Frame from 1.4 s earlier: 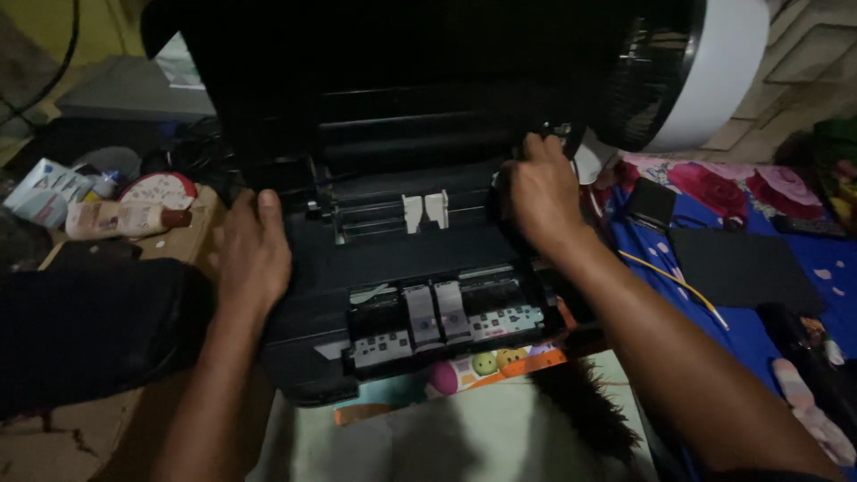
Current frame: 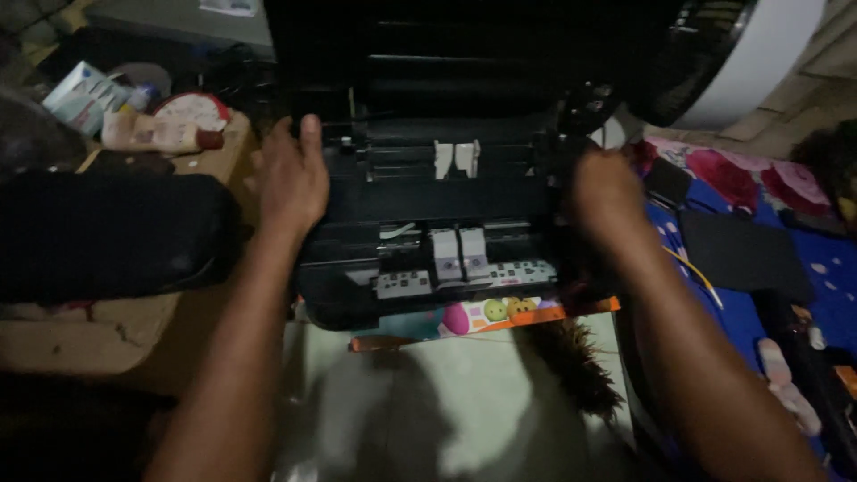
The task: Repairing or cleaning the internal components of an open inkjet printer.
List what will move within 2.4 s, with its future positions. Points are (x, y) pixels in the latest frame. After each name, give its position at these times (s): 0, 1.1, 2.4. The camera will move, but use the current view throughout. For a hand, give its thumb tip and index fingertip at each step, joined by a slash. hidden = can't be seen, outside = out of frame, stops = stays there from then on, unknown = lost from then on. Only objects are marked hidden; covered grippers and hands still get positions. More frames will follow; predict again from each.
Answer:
small dark cleaning cloth: (570, 171) (624, 169) (561, 149)
left hand: (309, 121)/(287, 118) (313, 115)/(295, 131) (334, 124)/(270, 73)
right hand: (573, 185)/(574, 181) (609, 177)/(614, 172) (553, 151)/(563, 148)

